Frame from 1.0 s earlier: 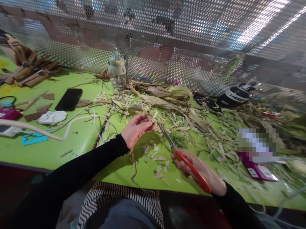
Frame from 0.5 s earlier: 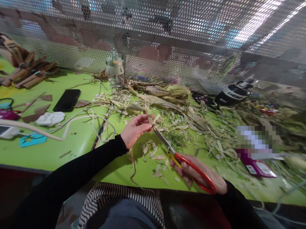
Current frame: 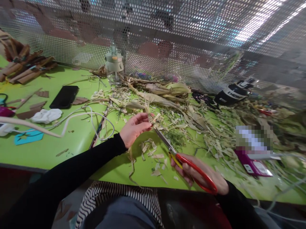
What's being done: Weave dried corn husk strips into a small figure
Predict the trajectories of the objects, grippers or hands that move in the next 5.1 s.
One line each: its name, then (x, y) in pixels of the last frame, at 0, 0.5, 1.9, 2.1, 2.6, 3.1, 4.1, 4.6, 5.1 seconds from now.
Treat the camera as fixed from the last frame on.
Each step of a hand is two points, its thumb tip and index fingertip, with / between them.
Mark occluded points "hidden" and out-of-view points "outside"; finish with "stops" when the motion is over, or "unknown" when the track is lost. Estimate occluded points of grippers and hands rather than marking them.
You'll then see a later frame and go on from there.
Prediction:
scissors with red and yellow handles: (176, 156) (174, 155) (176, 146) (173, 143) (170, 139) (179, 145) (177, 159) (174, 156) (174, 155)
left hand: (151, 124)/(151, 116) (152, 125)/(151, 117) (156, 126)/(147, 122) (157, 127)/(148, 123) (156, 127)/(147, 123) (153, 125)/(148, 119) (156, 131)/(155, 126) (160, 134)/(155, 129) (158, 132)/(155, 127)
right hand: (178, 163)/(172, 165) (178, 162)/(171, 165) (168, 152)/(178, 141) (165, 148)/(175, 138) (162, 143)/(173, 135) (177, 150)/(169, 150) (172, 167)/(172, 164) (167, 161)/(176, 157) (166, 159)/(175, 157)

